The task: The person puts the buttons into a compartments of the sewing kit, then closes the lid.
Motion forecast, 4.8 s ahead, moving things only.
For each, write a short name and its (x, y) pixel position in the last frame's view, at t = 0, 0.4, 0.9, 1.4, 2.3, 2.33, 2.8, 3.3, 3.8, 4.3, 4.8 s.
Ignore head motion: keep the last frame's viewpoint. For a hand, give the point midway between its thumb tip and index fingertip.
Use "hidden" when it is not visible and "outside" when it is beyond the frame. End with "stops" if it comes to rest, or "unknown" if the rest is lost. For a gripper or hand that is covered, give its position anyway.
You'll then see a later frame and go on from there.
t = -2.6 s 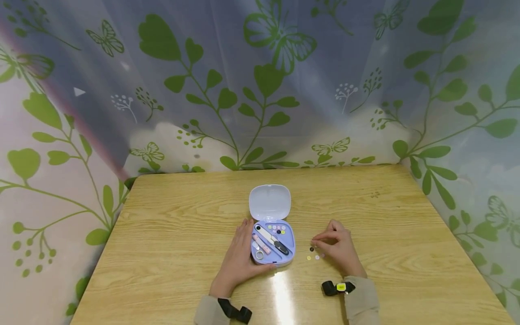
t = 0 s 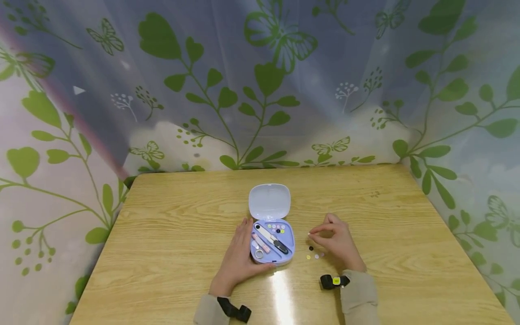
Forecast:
white button: (309, 234) (304, 231) (296, 230) (289, 229) stops
right hand: (308, 232) (304, 230) (296, 227) (287, 228) (285, 228) (285, 228) (285, 228) (291, 224) (298, 224) (307, 231) (308, 234)

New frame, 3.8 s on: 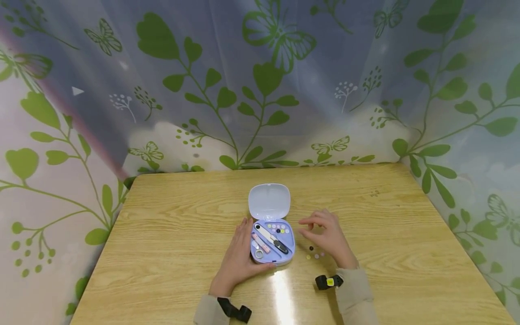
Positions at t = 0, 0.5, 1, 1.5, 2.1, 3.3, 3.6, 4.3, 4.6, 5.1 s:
black button: (311, 248) (311, 248) (311, 248) (311, 248) (311, 248) (309, 245) (307, 241) (301, 233) (293, 231) (285, 232)
right hand: (298, 224) (306, 231) (308, 234) (309, 238) (308, 242) (308, 240) (307, 238) (301, 231) (294, 228) (285, 230)

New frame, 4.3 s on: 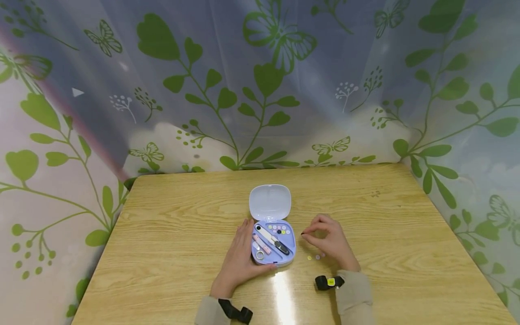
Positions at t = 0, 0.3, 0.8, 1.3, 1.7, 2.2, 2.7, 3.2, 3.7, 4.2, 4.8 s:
black button: (302, 234) (294, 232) (286, 233) (282, 236) stops
right hand: (302, 231) (295, 229) (286, 231) (281, 233) (281, 233) (282, 233) (291, 230) (303, 233) (309, 239) (309, 246) (308, 253)

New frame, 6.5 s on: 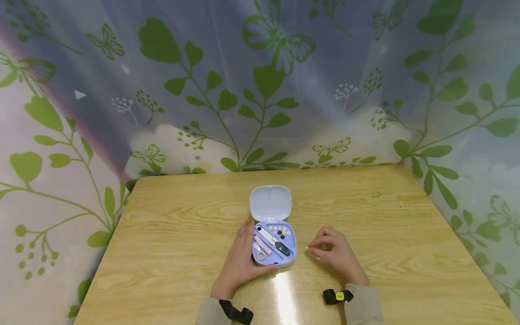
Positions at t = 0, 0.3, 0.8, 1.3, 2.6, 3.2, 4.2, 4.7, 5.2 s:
yellow button: (306, 247) (303, 241) (295, 235) (289, 234) stops
right hand: (306, 245) (304, 238) (296, 231) (287, 232) (286, 234) (287, 233) (302, 235) (313, 239) (322, 245)

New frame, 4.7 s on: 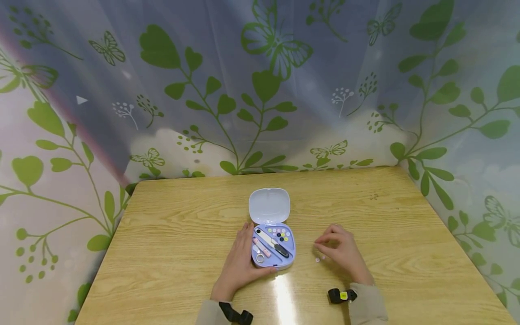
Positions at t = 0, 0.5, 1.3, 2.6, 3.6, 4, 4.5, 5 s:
pink button: (323, 257) (323, 257) (323, 257) (321, 255) (317, 245) (308, 239) (297, 236) (290, 239)
right hand: (312, 241) (321, 247) (321, 252) (318, 252) (315, 243) (308, 236) (296, 234) (288, 237)

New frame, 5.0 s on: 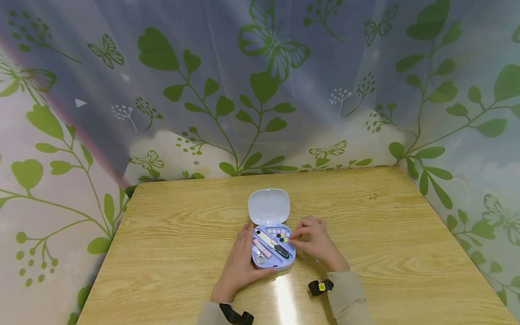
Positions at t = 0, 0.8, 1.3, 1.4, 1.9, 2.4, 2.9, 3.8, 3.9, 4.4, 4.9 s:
right hand: (288, 238) (287, 240) (288, 238) (289, 237) (301, 234) (313, 237) (317, 244) (315, 255) (315, 255) (315, 254) (311, 254)

